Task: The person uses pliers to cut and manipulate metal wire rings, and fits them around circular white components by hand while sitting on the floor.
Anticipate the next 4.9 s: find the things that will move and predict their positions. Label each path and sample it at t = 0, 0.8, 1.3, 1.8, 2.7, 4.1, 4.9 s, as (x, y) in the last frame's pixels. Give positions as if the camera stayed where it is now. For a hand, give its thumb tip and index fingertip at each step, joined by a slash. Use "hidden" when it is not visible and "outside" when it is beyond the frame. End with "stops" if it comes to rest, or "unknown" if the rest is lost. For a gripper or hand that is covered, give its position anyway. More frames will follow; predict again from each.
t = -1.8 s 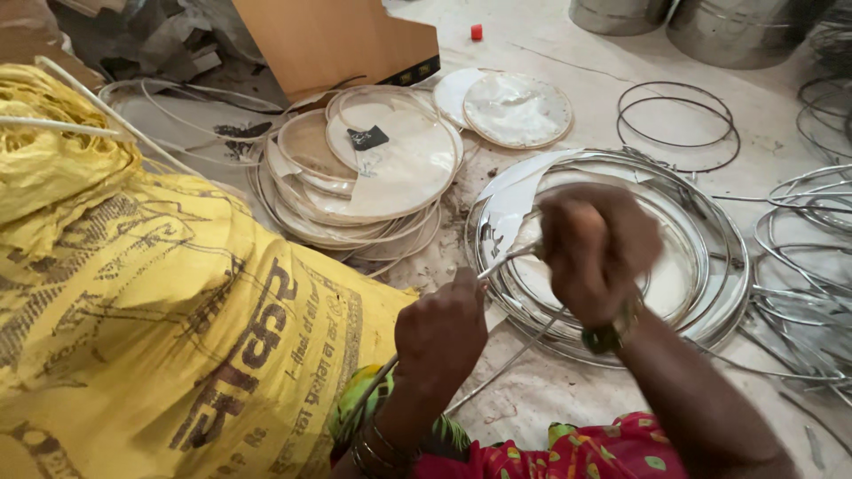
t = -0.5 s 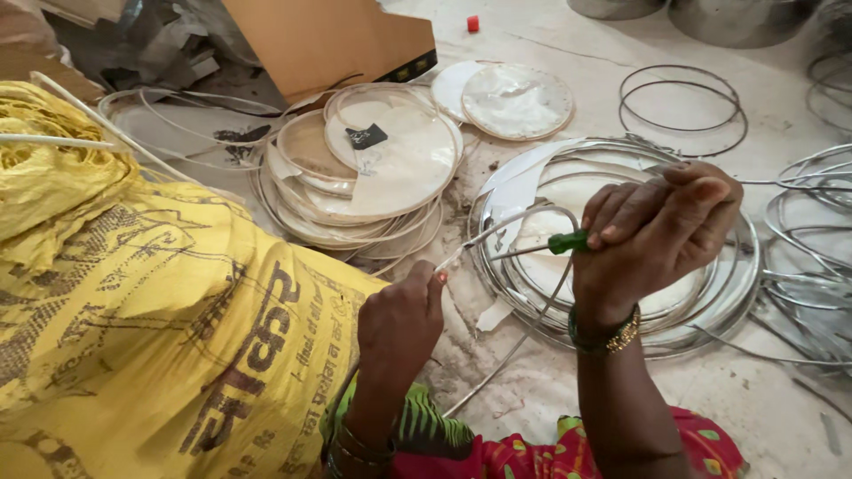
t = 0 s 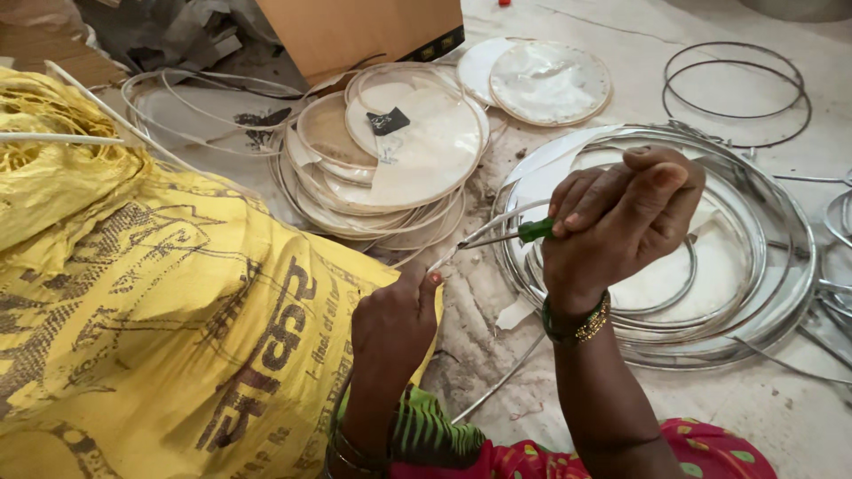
metal wire ring: (485, 228) (483, 232) (490, 225) (479, 217) (463, 209) (498, 235) (506, 278)
green-handled screwdriver: (530, 232) (484, 192) (529, 224) (515, 199) (510, 223) (474, 286) (538, 331)
left hand: (434, 274)/(422, 288) (439, 268)/(428, 279) (446, 262)/(434, 275) (437, 255)/(425, 269) (424, 251)/(413, 265) (453, 280)/(441, 288) (460, 314)/(449, 321)
right hand: (678, 182)/(625, 177) (511, 65)/(480, 78) (637, 136)/(597, 136) (640, 163)/(613, 146) (513, 233)/(521, 226) (477, 295)/(459, 300) (550, 344)/(538, 338)

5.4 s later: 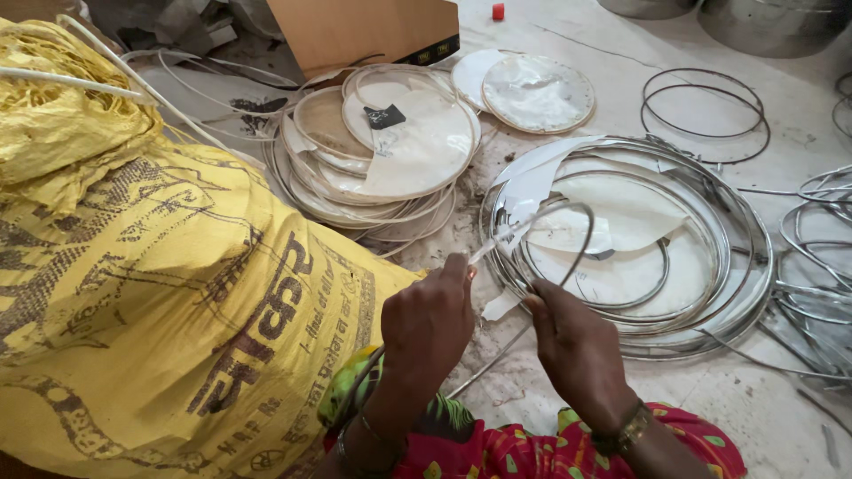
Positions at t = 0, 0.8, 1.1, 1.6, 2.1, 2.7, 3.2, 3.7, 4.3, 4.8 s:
metal wire ring: (509, 233) (483, 204) (473, 198) (462, 201) (463, 205) (498, 217) (512, 243) (550, 238) (576, 287) (575, 302)
green-handled screwdriver: (532, 286) (510, 251) (495, 268) (480, 250) (496, 274) (492, 296) (555, 269) (562, 293) (574, 329) (597, 356)
left hand: (470, 273)/(458, 278) (453, 254)/(442, 260) (446, 257)/(431, 253) (428, 262)/(417, 264) (436, 264)/(423, 260) (457, 276)/(445, 279) (476, 290)/(462, 295) (524, 295)/(507, 294) (537, 338)/(523, 312) (522, 368)/(513, 333)
right hand: (528, 303)/(534, 286) (516, 268)/(521, 266) (509, 257)/(492, 282) (490, 255)/(482, 259) (507, 254)/(490, 281) (501, 286)/(480, 308) (555, 296)/(564, 269) (574, 303)/(557, 327) (583, 333)/(567, 353) (608, 379)/(604, 351)

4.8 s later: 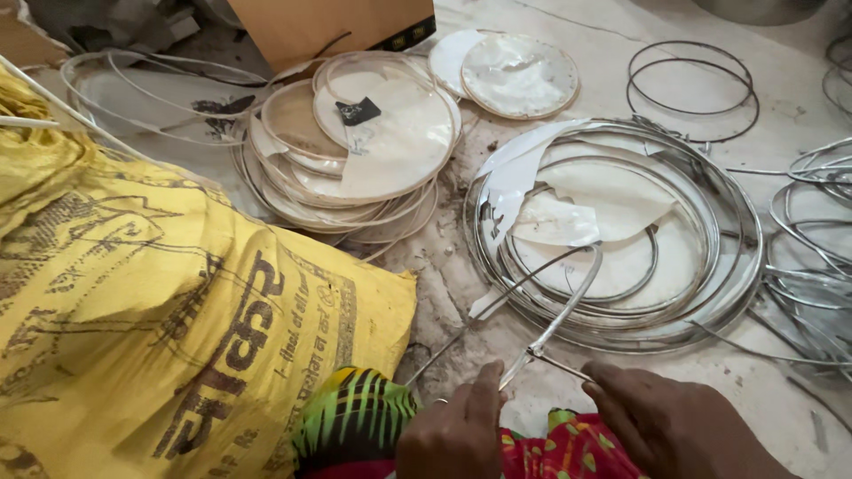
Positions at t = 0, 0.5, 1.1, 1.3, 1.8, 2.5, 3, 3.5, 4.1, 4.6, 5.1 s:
metal wire ring: (556, 323) (583, 358) (566, 360) (553, 354) (487, 303) (418, 291) (448, 313) (549, 372) (522, 374) stops
green-handled screwdriver: (580, 377) (603, 421) (583, 412) (565, 404) (524, 330) (487, 380) (644, 351) (716, 423) (628, 386) (600, 381) (549, 391)
left hand: (501, 399)/(489, 361) (512, 431)/(522, 388) (505, 439)/(511, 388) (500, 426)/(493, 390) (442, 371)/(435, 347) (367, 370)/(361, 364) (402, 376)/(393, 366) (502, 377)/(496, 358) (494, 384)/(483, 368) (495, 382)/(482, 370) (498, 378)/(487, 363)
right hand: (593, 403)/(588, 369) (617, 473)/(607, 437) (597, 431)/(599, 438) (575, 412)/(588, 436) (541, 347)/(562, 332) (460, 393)/(478, 384) (620, 370)/(618, 347) (727, 453)/(722, 400) (672, 429)/(629, 377) (673, 429)/(629, 378) (604, 460)/(643, 453)

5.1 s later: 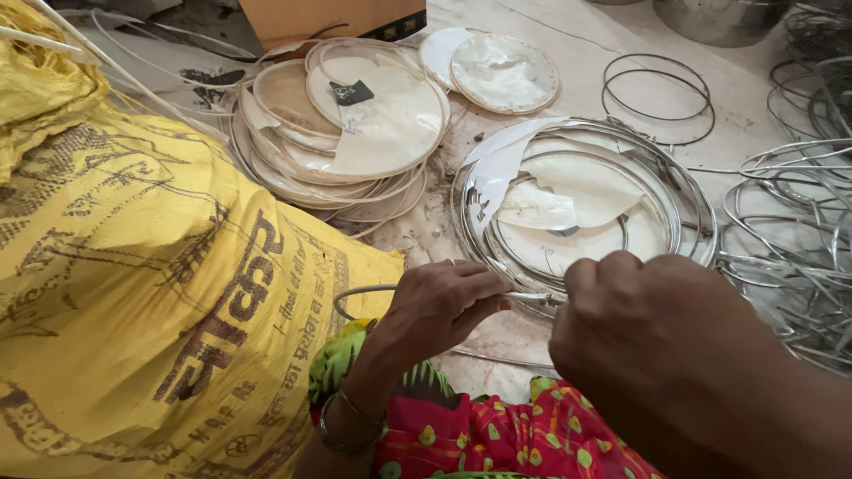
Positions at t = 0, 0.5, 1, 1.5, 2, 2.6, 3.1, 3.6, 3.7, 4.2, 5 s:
metal wire ring: (530, 295) (518, 278) (523, 275) (523, 268) (520, 268) (520, 261) (526, 233) (502, 134) (473, 160) (509, 213) (545, 263)
green-handled screwdriver: (559, 302) (571, 268) (581, 279) (560, 278) (572, 280) (589, 276) (632, 291) (577, 250) (546, 258) (663, 274) (662, 270)
left hand: (510, 305)/(499, 294) (493, 279)/(498, 269) (498, 276)/(502, 267) (500, 273)/(500, 266) (498, 272)/(498, 261) (497, 263)/(496, 254) (490, 240)/(484, 232) (473, 183)/(483, 194) (473, 179)/(484, 180) (479, 220)/(470, 191) (499, 248)/(487, 234)
right hand: (607, 352)/(639, 343) (623, 257)/(587, 256) (633, 284)/(616, 274) (614, 289)/(626, 288) (639, 316)/(622, 292) (636, 315)/(601, 276) (628, 317)/(626, 279) (559, 261)/(561, 266) (533, 268)/(527, 272) (627, 273)/(636, 276) (633, 277)/(641, 270)

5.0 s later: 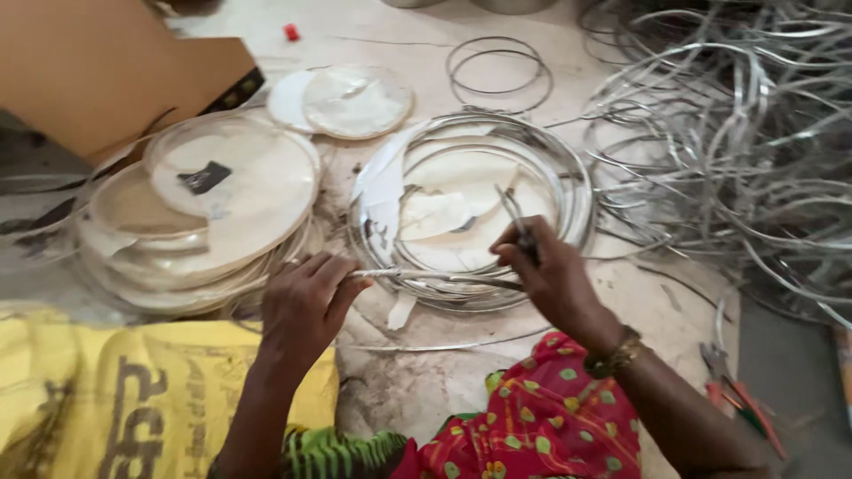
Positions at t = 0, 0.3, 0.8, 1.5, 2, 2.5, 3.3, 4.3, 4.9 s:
metal wire ring: (419, 275) (417, 280) (400, 262) (380, 261) (379, 261) (372, 268) (366, 259) (368, 211) (357, 260)
green-handled screwdriver: (523, 237) (526, 245) (543, 223) (453, 259) (434, 253) (428, 257) (424, 251) (421, 241) (410, 251)
left hand: (366, 282)/(350, 273) (354, 293)/(339, 281) (348, 277)/(347, 258) (347, 274)/(349, 256) (346, 274)/(349, 258) (342, 278)/(345, 263) (340, 271)/(341, 256) (346, 223)/(346, 211) (346, 277)/(333, 258)
right hand: (502, 253)/(508, 243) (501, 258)/(505, 251) (519, 234)/(524, 217) (471, 281)/(452, 252) (491, 253)/(441, 239) (455, 280)/(431, 250) (447, 265)/(432, 245) (417, 254)/(424, 248) (414, 262)/(422, 246)

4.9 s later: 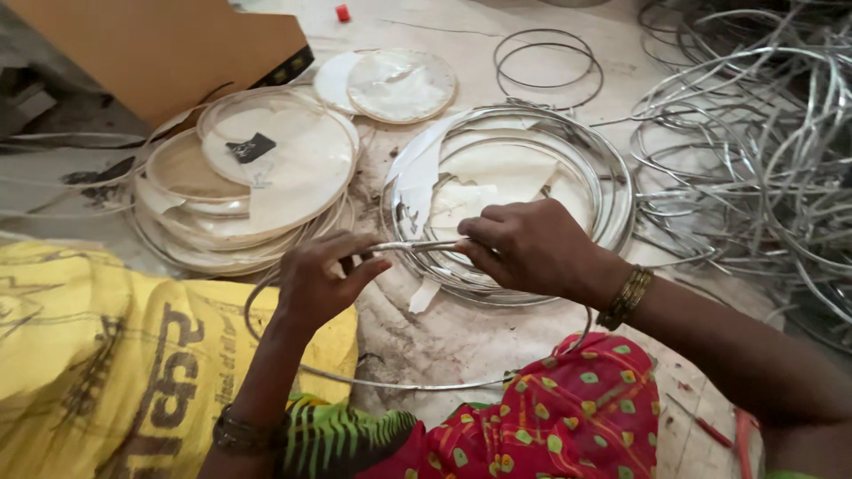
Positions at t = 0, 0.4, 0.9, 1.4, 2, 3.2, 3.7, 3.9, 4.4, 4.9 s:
metal wire ring: (399, 246) (408, 267) (410, 271) (400, 247) (386, 214) (390, 206) (387, 262) (388, 263) (388, 275) (383, 264)
green-handled screwdriver: (455, 243) (475, 254) (441, 269) (453, 234) (433, 228) (444, 242) (435, 251) (435, 245) (428, 265) (423, 241)
left hand: (386, 262)/(376, 240) (387, 279)/(378, 261) (380, 280)/(380, 262) (371, 257)/(367, 240) (366, 227)/(362, 223) (369, 223)/(356, 218) (375, 290)/(358, 262) (376, 292)/(358, 262) (361, 286)/(360, 274) (358, 276)/(359, 265)
right hand: (458, 256)/(468, 240) (482, 263)/(478, 254) (451, 272)/(447, 285) (466, 252)/(443, 231) (441, 249)/(439, 225) (437, 253)/(441, 237) (440, 266)/(437, 251) (440, 253)/(447, 250) (439, 265)/(435, 280) (433, 238)/(430, 236)

